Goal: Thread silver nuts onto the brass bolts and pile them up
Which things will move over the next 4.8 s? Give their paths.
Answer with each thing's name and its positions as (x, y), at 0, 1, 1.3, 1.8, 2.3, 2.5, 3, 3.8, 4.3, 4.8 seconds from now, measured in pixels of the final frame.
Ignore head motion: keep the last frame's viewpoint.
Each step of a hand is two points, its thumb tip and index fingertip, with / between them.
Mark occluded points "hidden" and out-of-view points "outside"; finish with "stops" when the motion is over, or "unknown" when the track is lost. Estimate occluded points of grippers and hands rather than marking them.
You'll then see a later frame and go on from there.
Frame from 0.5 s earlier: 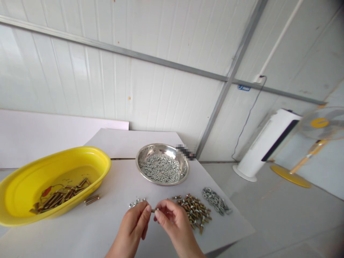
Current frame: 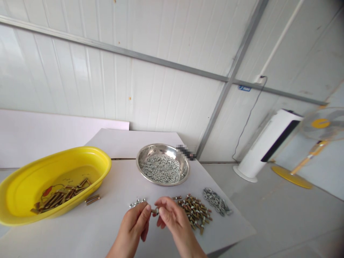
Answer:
brass bolt: (154, 211) (154, 211) (154, 211) (158, 216) (153, 209) (154, 210) (158, 216) (155, 210) (159, 217) (155, 210)
silver nut: (157, 211) (157, 211) (157, 211) (160, 216) (156, 209) (156, 210) (160, 216) (156, 211) (161, 217) (156, 211)
left hand: (152, 204)/(151, 224) (153, 204)/(150, 225) (152, 203)/(150, 223) (158, 212)/(155, 231) (151, 203)/(148, 223) (151, 203)/(148, 224) (158, 211)/(157, 230) (152, 203)/(149, 224) (159, 211)/(158, 232) (152, 204)/(150, 224)
right hand: (160, 208)/(155, 206) (159, 209)/(156, 206) (156, 216)/(156, 209) (161, 204)/(159, 233) (156, 217)/(157, 207) (157, 215)/(157, 209) (161, 205)/(159, 228) (159, 214)/(157, 209) (163, 203)/(159, 232) (157, 216)/(156, 209)

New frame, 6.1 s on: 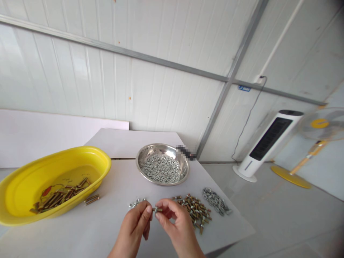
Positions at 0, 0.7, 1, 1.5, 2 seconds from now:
brass bolt: (156, 209) (158, 212) (157, 211) (167, 214) (201, 198)
silver nut: (156, 209) (157, 212) (156, 211) (167, 214) (200, 198)
left hand: (153, 205)/(151, 224) (155, 209)/(155, 226) (154, 207)/(152, 225) (152, 204)/(151, 214) (151, 207)/(149, 216)
right hand: (157, 213)/(156, 208) (165, 203)/(156, 210) (155, 216)/(155, 207) (167, 219)/(166, 215) (200, 200)/(199, 198)

